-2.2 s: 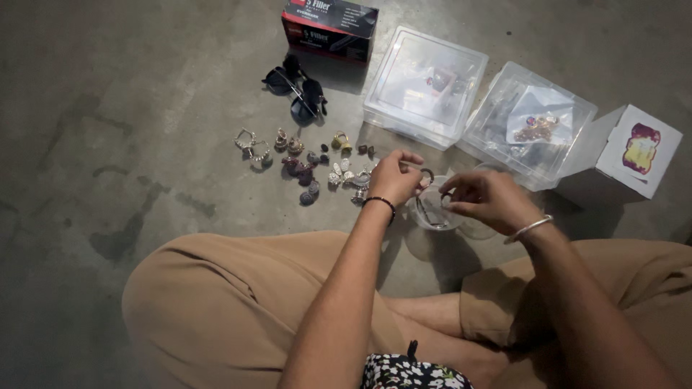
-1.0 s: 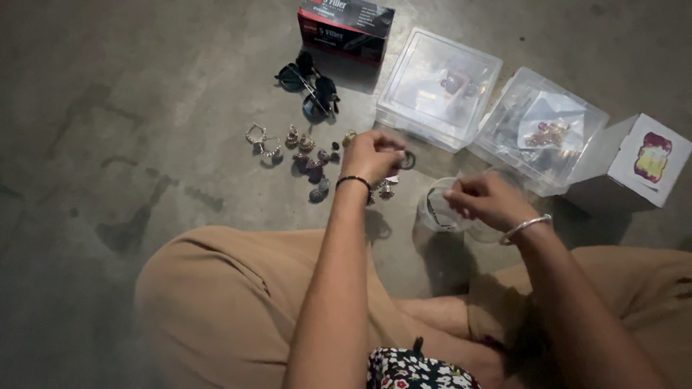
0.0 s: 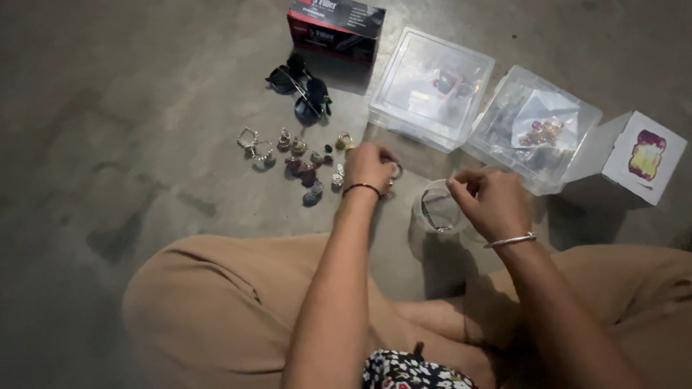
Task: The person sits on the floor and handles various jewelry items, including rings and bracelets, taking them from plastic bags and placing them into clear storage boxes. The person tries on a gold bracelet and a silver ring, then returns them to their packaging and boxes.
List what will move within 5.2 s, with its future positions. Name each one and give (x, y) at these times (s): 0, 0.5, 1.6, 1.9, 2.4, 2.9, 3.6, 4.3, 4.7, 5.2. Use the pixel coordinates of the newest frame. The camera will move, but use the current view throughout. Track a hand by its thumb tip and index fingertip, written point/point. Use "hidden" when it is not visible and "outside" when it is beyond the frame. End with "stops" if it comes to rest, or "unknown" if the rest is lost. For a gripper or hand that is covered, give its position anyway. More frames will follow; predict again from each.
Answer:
dark hoop earring: (396, 171) (410, 184) hidden hidden hidden (407, 183) stops
small metal earring: hidden hidden (391, 168) (385, 177) (360, 187) (346, 191) (327, 196) stops
round clear lid: hidden hidden (494, 200) (494, 200) (494, 200) (494, 200) (494, 200) (482, 202) (494, 202) (437, 209)
left hand: (391, 167)/(393, 161) (405, 173)/(408, 161) (384, 146)/(377, 159) (386, 173)/(381, 171) (344, 178)/(343, 175) (327, 155)/(321, 149) (412, 201)/(401, 178) (405, 203)/(409, 188) (403, 201)/(408, 187) (416, 201)/(408, 191)
right hand: (451, 186)/(457, 183) (452, 196)/(451, 173) (383, 180)/(392, 161) (381, 184)/(394, 174) (366, 197)/(373, 179) (331, 200)/(338, 188) (512, 186)/(518, 180) (500, 184)/(507, 180) (514, 177)/(513, 170) (425, 240)/(428, 206)

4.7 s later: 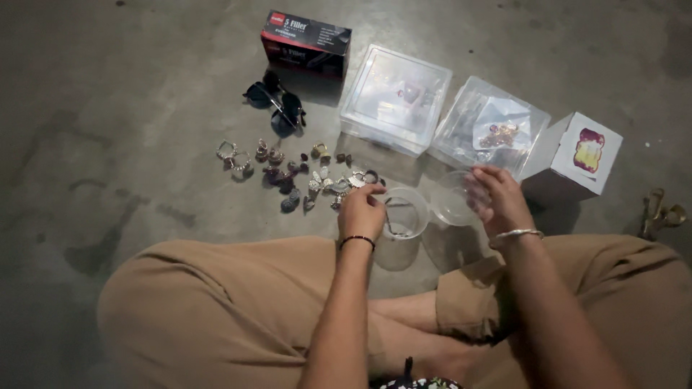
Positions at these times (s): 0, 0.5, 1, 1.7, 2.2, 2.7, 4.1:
small round clear container: (402, 214) (403, 215) (410, 210) (433, 206) (453, 215) (532, 89) (468, 80)
round clear lid: (458, 198) (406, 207) (414, 204) (434, 205) (453, 211) (535, 82) (474, 69)
clear hinged storage box: (396, 99) (396, 99) (396, 99) (399, 95) (420, 122) (421, 132) (425, 148)
clear storage box with packaged jewelry: (490, 131) (490, 131) (490, 131) (493, 127) (537, 139) stops
left hand: (378, 204)/(383, 191) (391, 204)/(384, 195) (392, 206)/(385, 203) (406, 157)/(397, 120) (440, 171)/(441, 155) (404, 175)/(385, 132) (383, 181)/(378, 191)
right hand: (478, 175)/(478, 170) (399, 237)/(398, 204) (414, 232)/(403, 188) (448, 155)/(441, 117) (446, 218)/(465, 186) (501, 122)/(552, 73) (453, 184)/(463, 192)

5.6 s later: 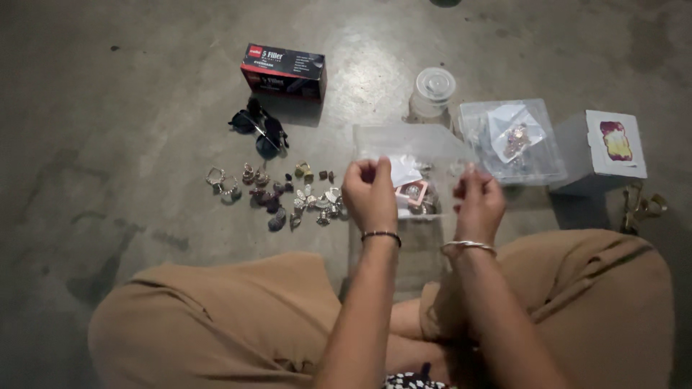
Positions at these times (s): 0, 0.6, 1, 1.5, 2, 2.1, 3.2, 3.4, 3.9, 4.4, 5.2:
clear hinged storage box: (405, 178) (398, 186) (397, 193) (402, 199) stops
small white earring card: hidden hidden hidden hidden (388, 198) (390, 195) (378, 207) (378, 206) (365, 201) (359, 203) hidden
white plastic bracelet packet: (402, 171) (402, 171) (402, 171) (402, 171) (402, 171) (402, 171) (402, 171) (402, 171) (379, 199) (377, 202) (370, 193)
left hand: (384, 158)/(381, 170) (359, 164)/(345, 132) (357, 172)/(356, 143) (377, 213)/(381, 189) (390, 202)/(385, 187) (390, 191)/(383, 184) (375, 190)/(373, 192) (376, 194)/(373, 191) (359, 190)/(355, 188) (354, 196)/(349, 184) (373, 186)/(376, 189)
right hand: (472, 165)/(467, 179) (429, 171)/(421, 142) (446, 195)/(431, 168) (411, 207)/(407, 189) (402, 201)/(397, 193) (406, 197)/(400, 193) (393, 209)/(396, 214) (394, 207)/(396, 212) (419, 189)/(423, 179) (406, 215)/(417, 177) (401, 222)/(395, 193)

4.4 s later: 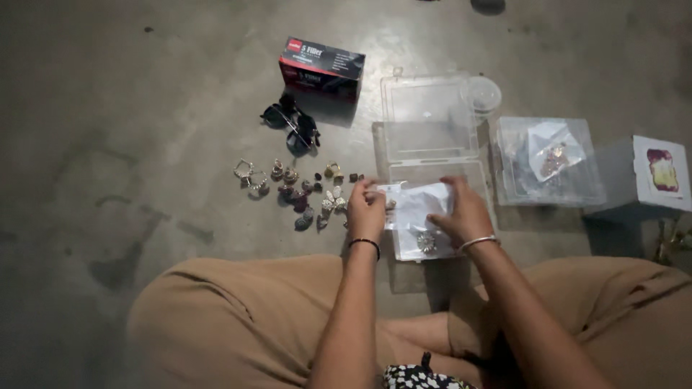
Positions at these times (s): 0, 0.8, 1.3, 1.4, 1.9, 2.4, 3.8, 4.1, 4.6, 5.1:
small white earring card: (387, 203) hidden hidden hidden hidden (378, 181) (362, 154) stops
white plastic bracelet packet: (419, 205) (420, 196) (424, 198) (424, 199) (418, 224) (412, 218) (404, 192) (414, 210) (408, 189) (408, 189)
gold bracelet: hidden (418, 192) (423, 194) (422, 196) (417, 219) (413, 216) (451, 192) (452, 177) (417, 176) (405, 194)
left hand: (380, 195)/(376, 183) (403, 187)/(404, 190) (403, 188)/(402, 189) (405, 191)/(401, 189) (413, 199)/(405, 200) (382, 189)/(368, 167) (394, 187)/(382, 182) (398, 200)/(378, 180) (413, 190)/(423, 180) (426, 195)/(440, 167)
right hand: (432, 219)/(447, 181) (433, 227)/(432, 197) (438, 206)/(437, 192) (443, 204)/(448, 184) (442, 207)/(439, 203) (436, 204)/(435, 202) (475, 181)/(470, 185) (472, 183)/(472, 181) (445, 199)/(447, 181) (420, 211)/(412, 203)

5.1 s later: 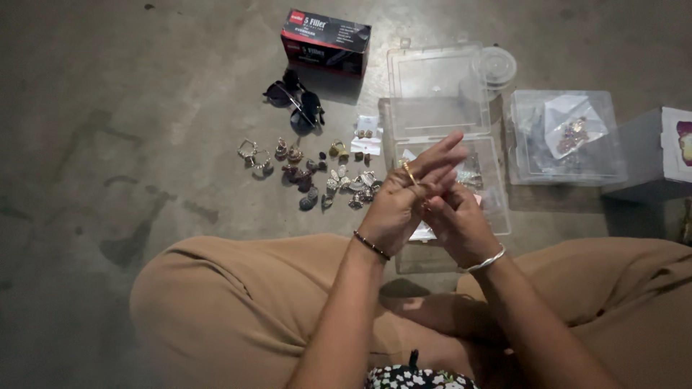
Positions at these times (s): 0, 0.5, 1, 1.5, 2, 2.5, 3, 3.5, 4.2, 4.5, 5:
gold bracelet: (414, 180) (426, 186) (422, 191) (458, 178) (449, 181) (444, 186) (444, 189) (446, 189) (441, 191) (439, 186) (444, 169)
left hand: (435, 182)/(450, 151) (445, 205)/(460, 129) (437, 177)/(469, 158) (444, 198)/(438, 157) (449, 204)/(451, 154) (451, 206)/(449, 158) (450, 214)/(445, 164) (453, 208)/(442, 171) (449, 208)/(441, 170) (431, 185)/(432, 164) (450, 191)/(449, 183)
right hand: (430, 198)/(422, 190) (446, 200)/(423, 183) (433, 225)/(431, 156) (478, 191)/(445, 163) (456, 200)/(438, 167) (445, 215)/(437, 171) (447, 217)/(442, 167) (448, 220)/(442, 172) (449, 215)/(442, 171) (442, 209)/(441, 165) (453, 182)/(443, 162)

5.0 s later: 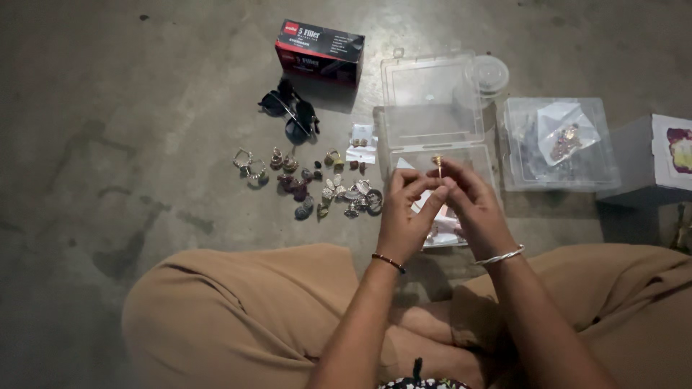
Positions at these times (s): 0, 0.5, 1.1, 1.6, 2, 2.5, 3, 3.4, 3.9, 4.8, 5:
gold bracelet: (439, 171) (418, 186) (415, 209) (414, 216) (430, 235) (417, 324) (439, 318) (494, 152) (517, 139) (404, 150) (438, 160)
left hand: (445, 192)/(444, 184) (434, 196)/(446, 155) (472, 210)/(484, 155) (470, 212)/(481, 140) (490, 230)/(535, 151) (480, 298)/(541, 185) (573, 291)/(622, 203) (557, 94)/(559, 77) (534, 52)/(579, 41) (416, 169)/(411, 164) (436, 182)/(435, 174)
right hand: (448, 183)/(438, 163) (444, 198)/(422, 185) (447, 219)/(390, 199) (440, 233)/(398, 213) (450, 278)/(404, 219) (453, 253)/(403, 245) (457, 245)/(400, 218) (514, 156)/(444, 133) (581, 146)/(520, 91) (511, 165)/(507, 154) (491, 185)/(485, 161)

